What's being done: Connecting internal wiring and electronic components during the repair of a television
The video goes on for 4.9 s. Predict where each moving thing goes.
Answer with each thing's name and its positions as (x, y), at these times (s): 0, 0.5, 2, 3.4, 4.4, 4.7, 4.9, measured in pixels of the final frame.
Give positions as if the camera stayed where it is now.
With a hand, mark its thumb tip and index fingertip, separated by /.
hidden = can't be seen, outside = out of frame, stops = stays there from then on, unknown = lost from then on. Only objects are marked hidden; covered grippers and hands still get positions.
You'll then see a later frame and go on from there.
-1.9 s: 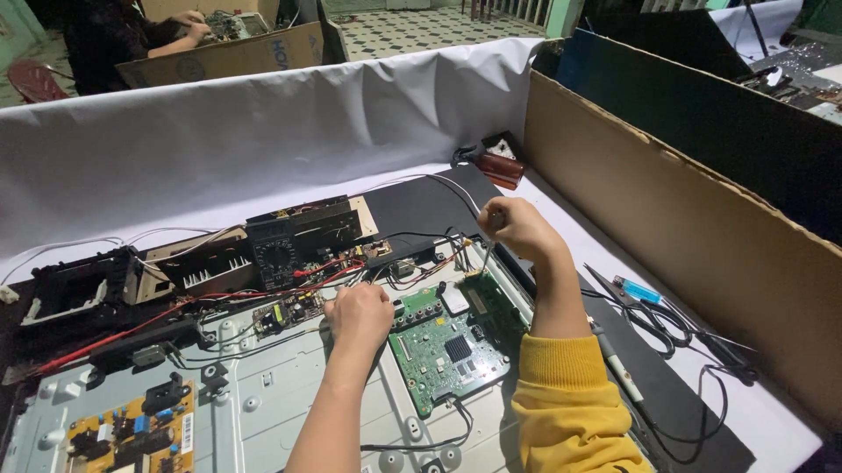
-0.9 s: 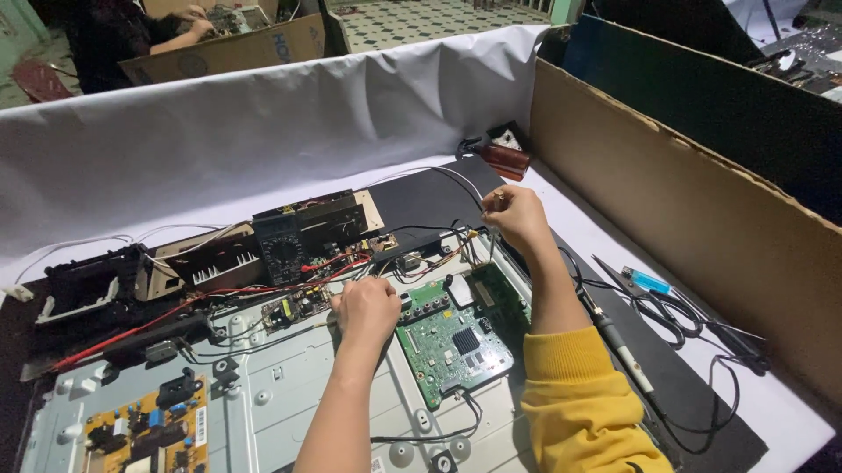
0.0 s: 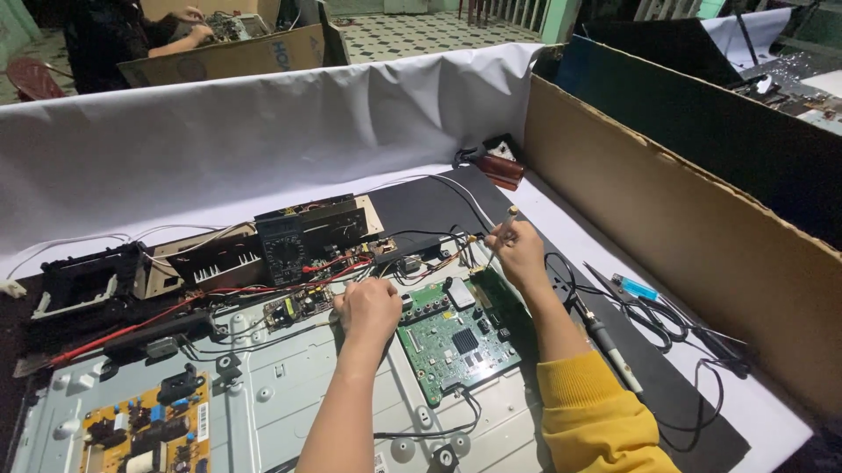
right hand: (487, 240)/(489, 233) (489, 248)/(491, 237) (491, 233)/(490, 228) (483, 233)/(490, 225) (503, 227)/(500, 207) (487, 228)/(491, 225) (499, 226)/(488, 220)

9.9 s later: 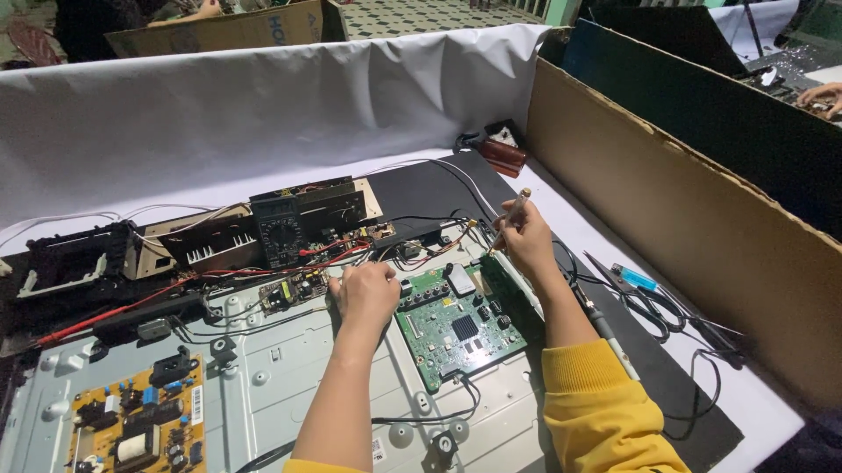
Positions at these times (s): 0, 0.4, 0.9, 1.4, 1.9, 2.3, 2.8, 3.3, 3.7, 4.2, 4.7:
clear-handled screwdriver with brass cap: (509, 217) (510, 225) (513, 216) (511, 219) (511, 217) (531, 213) hidden hidden hidden hidden hidden
right hand: (501, 223)/(500, 207) (491, 228)/(498, 221) (498, 231)/(506, 198) (500, 221)/(497, 216) (503, 225)/(500, 207) (519, 220)/(515, 209) (522, 277)/(511, 268) (514, 271)/(518, 272) (521, 266)/(521, 268) (515, 271)/(513, 272) (467, 247)/(472, 245)

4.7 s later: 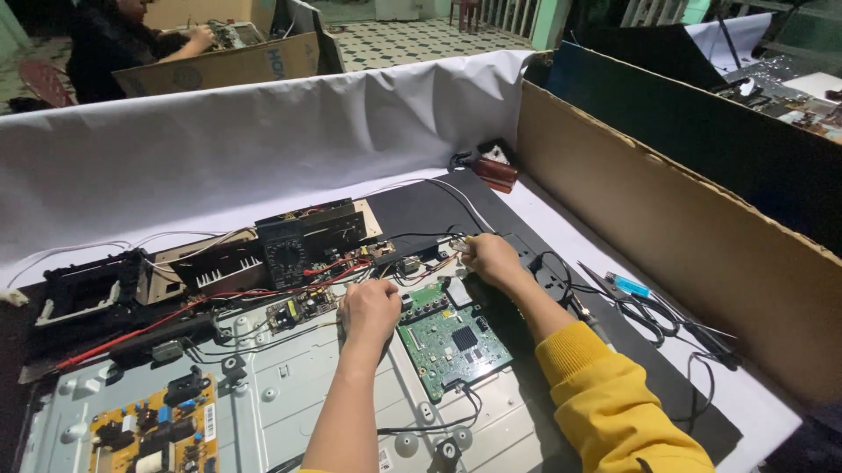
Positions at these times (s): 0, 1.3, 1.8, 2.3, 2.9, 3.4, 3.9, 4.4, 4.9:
clear-handled screwdriver with brass cap: hidden (589, 306) (555, 289) (548, 288) (548, 285) (549, 277) (542, 282) (543, 289) (542, 289)
left hand: (390, 298)/(397, 292) (416, 291)/(414, 282) (465, 300)/(462, 290) (466, 300)/(464, 290) (462, 295)/(461, 285) (453, 287)/(451, 278) (444, 289)/(443, 278) (445, 294)/(445, 284) (486, 316)/(486, 307)
right hand: (464, 262)/(468, 259) (575, 286)/(560, 304) (539, 284)/(542, 293) (528, 281)/(534, 294) (531, 291)/(529, 292) (541, 290)/(550, 236) (534, 272)/(544, 247) stops

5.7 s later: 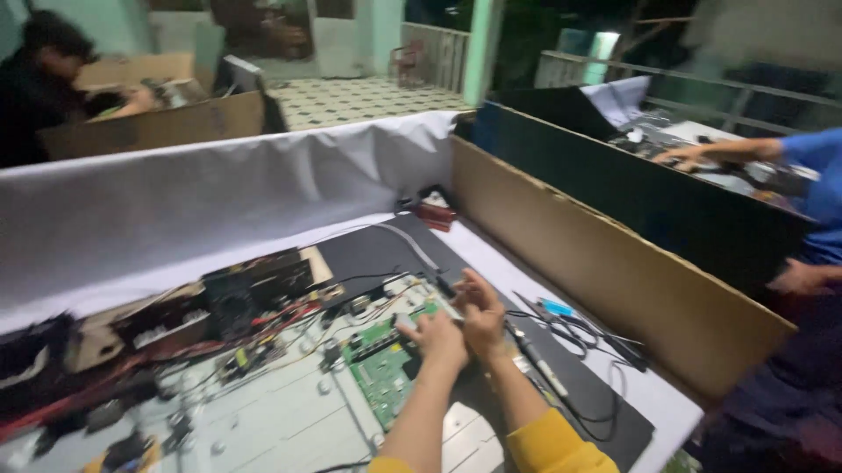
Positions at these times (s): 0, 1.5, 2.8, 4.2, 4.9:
clear-handled screwdriver with brass cap: (462, 292) (472, 299) (493, 299) (475, 305) (472, 306)
left hand: (450, 338)/(451, 330) (453, 345)/(466, 339) (460, 353)/(465, 352) (450, 340)/(463, 338) (453, 337)/(463, 339)
right hand: (467, 302)/(465, 272) (468, 303)/(465, 294) (491, 293)/(490, 283) (469, 306)/(475, 292) (463, 310)/(469, 296)

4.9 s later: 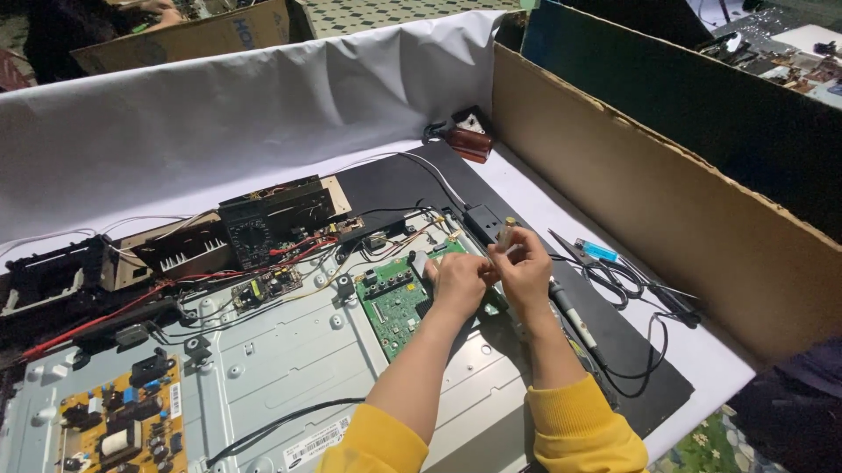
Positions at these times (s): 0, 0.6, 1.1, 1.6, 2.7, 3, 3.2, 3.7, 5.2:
clear-handled screwdriver with brass cap: (503, 243) (506, 245) (503, 246) (509, 249) (515, 248) (540, 248) (542, 248) (551, 246) (551, 247)
left hand: (480, 274)/(491, 277) (491, 278)/(493, 276) (490, 281)/(492, 275) (484, 289)/(486, 286) (489, 288)/(491, 287) (493, 284)/(487, 282) (497, 285)/(486, 280) (492, 289)/(492, 290) (493, 280)/(492, 287)
right hand: (492, 247)/(499, 232) (498, 248)/(518, 218) (492, 251)/(508, 216) (498, 251)/(520, 215) (509, 243)/(517, 223) (532, 239)/(543, 223) (535, 238)/(546, 223) (542, 238)/(552, 225) (543, 238)/(553, 226)

